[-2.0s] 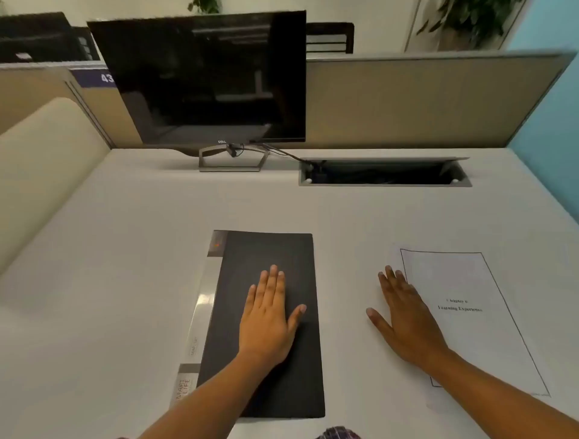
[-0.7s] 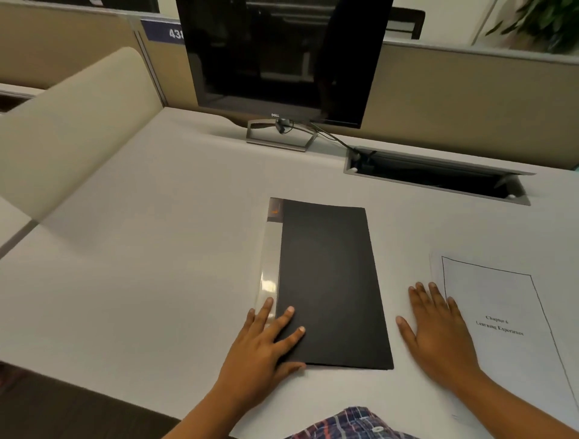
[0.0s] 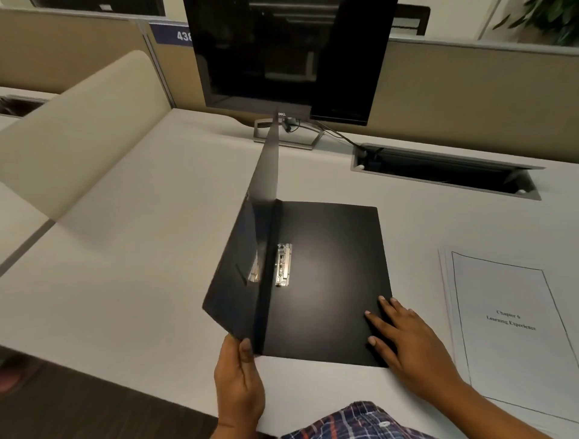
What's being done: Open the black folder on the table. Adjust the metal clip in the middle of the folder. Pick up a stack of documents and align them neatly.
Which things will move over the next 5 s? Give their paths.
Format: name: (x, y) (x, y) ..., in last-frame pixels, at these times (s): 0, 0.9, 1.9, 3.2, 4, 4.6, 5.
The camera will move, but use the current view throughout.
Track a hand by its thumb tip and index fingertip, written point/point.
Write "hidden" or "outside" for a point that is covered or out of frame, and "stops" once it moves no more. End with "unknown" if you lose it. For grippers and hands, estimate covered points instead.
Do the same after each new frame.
black folder: (294, 276) (277, 290) stops
stack of white printed documents: (511, 328) (511, 328) (511, 328) (511, 328) (511, 328) (525, 340) (518, 347)
left hand: (244, 337)/(257, 342) (282, 294)/(277, 264) (300, 295)/(281, 258) (297, 240)/(289, 247) (330, 255)/(335, 270) (488, 322)/(449, 305) (492, 317)/(480, 319)
right hand: (372, 336)/(367, 310) (378, 351)/(381, 343) (380, 352)/(381, 343) (379, 350)/(380, 342) (399, 338)/(401, 326) (567, 364)/outside (558, 374)/(577, 349)

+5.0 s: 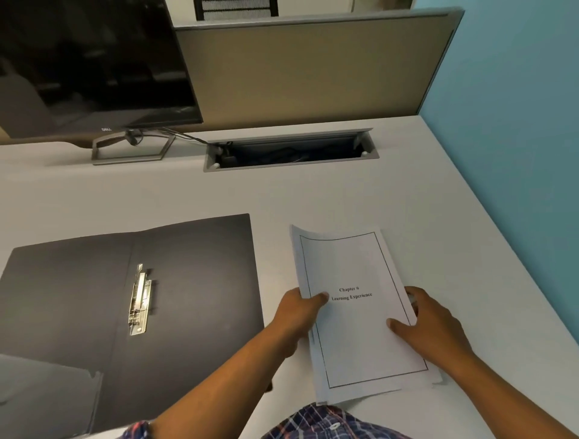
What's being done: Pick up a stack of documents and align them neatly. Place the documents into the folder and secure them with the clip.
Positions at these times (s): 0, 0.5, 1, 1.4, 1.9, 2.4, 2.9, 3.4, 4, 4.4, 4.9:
stack of white printed documents: (356, 306) (289, 292) (135, 264) (72, 301) (127, 297) (173, 291) (149, 275) (164, 287) (213, 302) (211, 301) (208, 299)
left hand: (323, 288)/(320, 292) (236, 278)/(245, 271) (86, 281)/(59, 253) (25, 290)/(25, 262) (86, 283)/(64, 264) (128, 302)/(120, 290) (107, 276)/(113, 268) (133, 292)/(133, 288) (120, 313)/(120, 295) (133, 314)/(134, 294) (134, 314)/(135, 295)
right hand: (386, 320)/(404, 290) (327, 295)/(322, 291) (182, 277)/(183, 256) (138, 274)/(126, 242) (175, 295)/(178, 268) (211, 314)/(218, 289) (223, 285)/(209, 273) (222, 299)/(216, 280) (252, 299)/(247, 292) (250, 293)/(245, 288) (246, 290)/(246, 284)

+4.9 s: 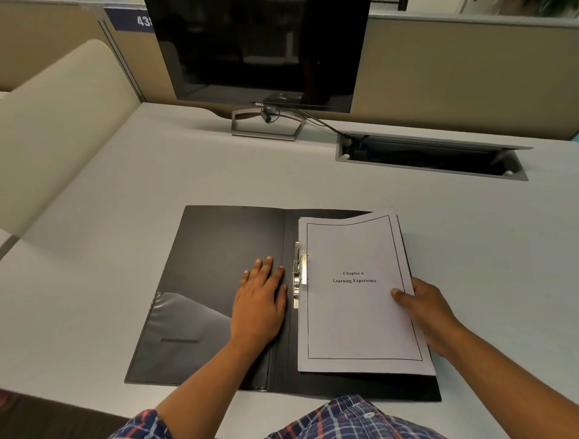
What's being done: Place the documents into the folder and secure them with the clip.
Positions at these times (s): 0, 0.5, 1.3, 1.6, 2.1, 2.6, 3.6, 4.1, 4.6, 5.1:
left hand: (284, 284)/(281, 266) (284, 284)/(280, 265) (293, 291)/(284, 270) (296, 290)/(289, 268) (360, 372)/(371, 313) (381, 370)/(388, 318) (340, 272)/(349, 261) (285, 240)/(297, 239) (290, 287)/(285, 291) (303, 284)/(275, 296)
right hand: (393, 289)/(389, 283) (380, 296)/(409, 277) (389, 281)/(404, 259) (392, 274)/(407, 254) (385, 230)/(365, 216) (393, 241)/(394, 228) (395, 267)/(402, 251) (400, 264)/(407, 248) (400, 267)/(406, 249) (400, 270)/(404, 250)

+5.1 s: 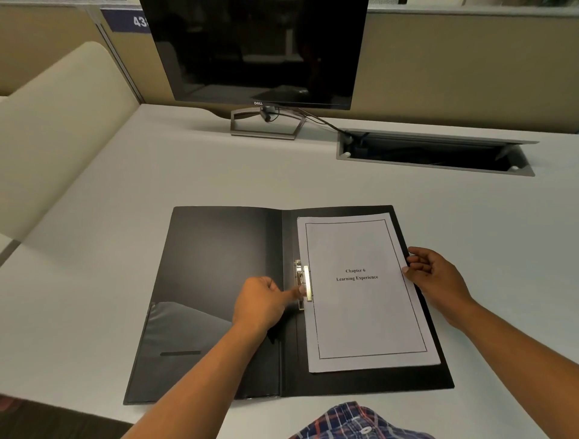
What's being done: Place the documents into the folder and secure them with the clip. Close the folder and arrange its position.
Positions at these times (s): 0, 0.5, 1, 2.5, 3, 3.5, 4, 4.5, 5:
black folder: (284, 297) (284, 297) (284, 297) (284, 304) (366, 310) (393, 300) (377, 306) (377, 289) (315, 215)
left hand: (304, 285)/(276, 298) (307, 296)/(279, 309) (305, 297)/(274, 311) (134, 311)/(137, 290) (396, 260)/(386, 234) (333, 308)/(314, 296) (324, 309)/(308, 307) (326, 289)/(323, 287) (261, 216)/(257, 216)
right hand: (403, 269)/(407, 249) (400, 273)/(405, 251) (399, 273)/(405, 250) (401, 291)/(415, 272) (415, 287)/(387, 266) (477, 318)/(470, 292) (433, 351)/(435, 324) (453, 303)/(436, 292) (378, 212)/(366, 206)

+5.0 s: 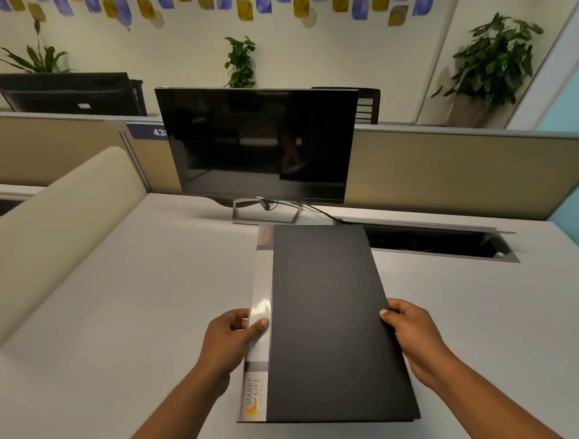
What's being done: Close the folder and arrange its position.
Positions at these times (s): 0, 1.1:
black folder: (321, 317) (280, 290)
left hand: (267, 321)/(262, 318) (274, 343)/(257, 336)
right hand: (383, 312)/(371, 306) (322, 345)/(325, 326)

